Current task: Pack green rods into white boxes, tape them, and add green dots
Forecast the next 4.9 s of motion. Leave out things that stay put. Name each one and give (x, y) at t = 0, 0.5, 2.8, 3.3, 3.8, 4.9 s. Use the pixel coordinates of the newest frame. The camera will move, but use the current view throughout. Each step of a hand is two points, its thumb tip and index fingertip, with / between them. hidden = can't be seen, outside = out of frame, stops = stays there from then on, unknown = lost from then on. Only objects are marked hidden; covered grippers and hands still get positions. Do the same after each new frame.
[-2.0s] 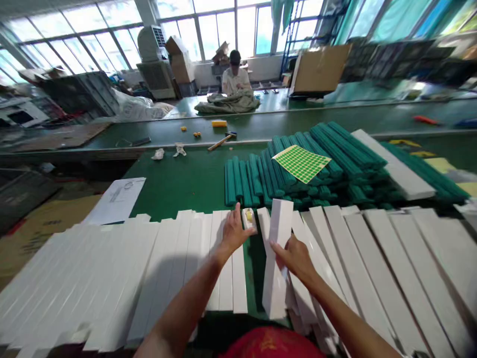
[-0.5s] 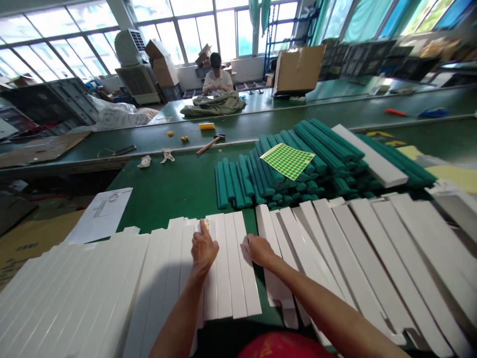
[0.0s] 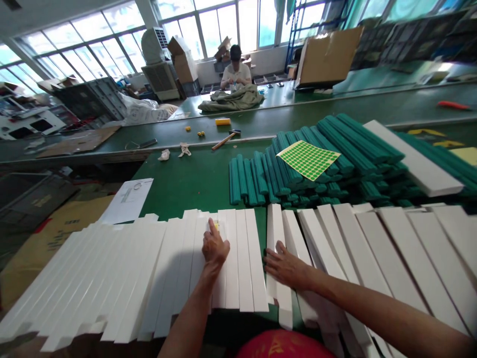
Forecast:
long white box: (282, 265) (288, 243) (306, 222) (303, 228) (292, 214) (285, 226)
left hand: (223, 241)/(209, 221) (285, 283)/(272, 212) (314, 235)/(301, 211) (316, 239)/(290, 206) (306, 231)/(288, 205) (287, 218)/(291, 200)
right hand: (275, 276)/(268, 272) (286, 242)/(277, 248) unknown

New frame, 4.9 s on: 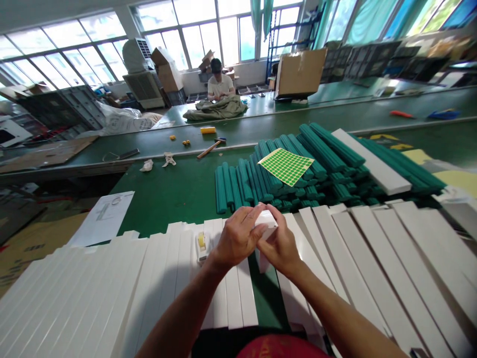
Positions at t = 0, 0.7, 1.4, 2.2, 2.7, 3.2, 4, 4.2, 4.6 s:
small white tape dispenser: (202, 246) (202, 246) (202, 246) (211, 234) stops
long white box: (265, 234) (260, 238) (230, 301) (233, 292) (232, 294) (235, 291) (238, 266) (244, 255) (260, 233)
left hand: (265, 227)/(268, 208) (265, 239)/(273, 219) (240, 328)/(242, 310) (234, 324)/(236, 311) (230, 324)/(235, 311) (231, 317)/(238, 305) (226, 274)/(223, 250) (244, 254)/(234, 228) (263, 229)/(253, 201)
right hand: (257, 233)/(267, 204) (254, 243)/(261, 208) (210, 250)/(221, 241) (221, 239)/(221, 231) (215, 228)/(219, 232) (222, 237)/(229, 238) (236, 221)/(239, 227) (262, 207)/(268, 214) (265, 219)/(270, 228)

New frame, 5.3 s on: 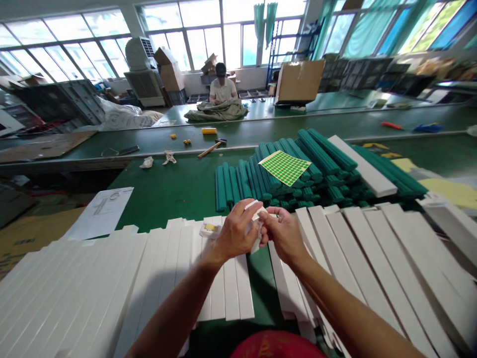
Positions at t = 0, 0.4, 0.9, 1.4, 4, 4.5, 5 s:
long white box: (256, 225) (256, 223) (259, 246) (255, 259) (259, 255) stops
long white box: hidden hidden (301, 256) (301, 256) (301, 256) (294, 243) (285, 225)
left hand: (256, 222)/(263, 205) (256, 224)/(261, 202) (255, 206)/(242, 193) (257, 226)/(253, 219) (238, 213)/(236, 205) (340, 296)/(331, 231) (296, 244)/(292, 213)
right hand: (262, 210)/(267, 210) (254, 218)/(258, 218) (255, 256)/(261, 237) (247, 249)/(248, 246) (295, 233)/(297, 226) unknown

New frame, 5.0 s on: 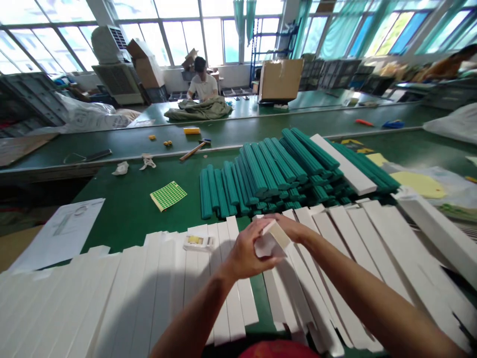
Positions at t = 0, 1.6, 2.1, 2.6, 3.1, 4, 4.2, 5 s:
long white box: (271, 240) (245, 211) (259, 213) (273, 219) (267, 217) (262, 215) (265, 216) (259, 219)
left hand: (284, 262)/(279, 226) (257, 222)/(239, 204) (268, 222)/(250, 201) (282, 228)/(258, 205) (279, 231)/(252, 206) (255, 216)/(260, 208) (256, 219)/(257, 202) (257, 215)/(264, 201)

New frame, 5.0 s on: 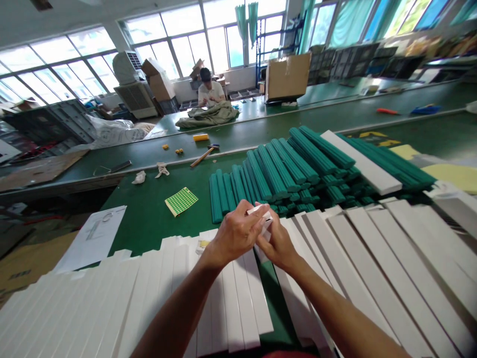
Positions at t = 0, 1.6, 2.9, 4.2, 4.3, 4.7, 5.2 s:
small white tape dispenser: (205, 245) hidden (299, 244) (285, 252) stops
long white box: (262, 225) (259, 236) (264, 238) (261, 236) (261, 234) (259, 229) (260, 227)
left hand: (262, 220)/(268, 205) (261, 215)/(268, 203) (264, 220)/(270, 205) (262, 223)/(268, 208) (265, 225)/(270, 208) (264, 225)/(255, 199) (266, 227)/(257, 203)

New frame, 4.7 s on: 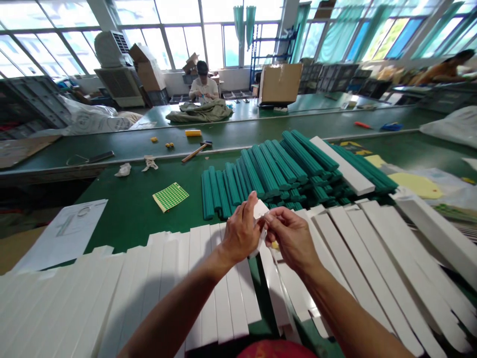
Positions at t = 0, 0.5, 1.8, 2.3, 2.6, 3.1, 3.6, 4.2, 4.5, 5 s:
small white tape dispenser: (274, 246) (274, 246) (274, 246) (274, 246) (274, 246) (274, 246) (269, 243) (264, 240) (263, 240) (260, 237)
long white box: (259, 221) (260, 219) (246, 224) (262, 279) (262, 276) (260, 281) (267, 282) stops
long white box: (275, 280) (275, 280) (274, 274) (345, 238) (340, 251) (330, 274) (291, 267) (260, 288) (256, 286) (254, 282)
left hand: (262, 218)/(256, 193) (264, 220)/(257, 196) (240, 196)/(224, 182) (259, 229)/(242, 216) (258, 229)/(244, 214) (256, 235)/(251, 223) (325, 298)/(286, 241) (257, 280)/(238, 247) (249, 274)/(232, 245) (249, 269)/(242, 250)
right hand: (267, 215)/(268, 222) (259, 210)/(273, 214) (282, 297)/(277, 298) (342, 253)/(334, 247) unknown

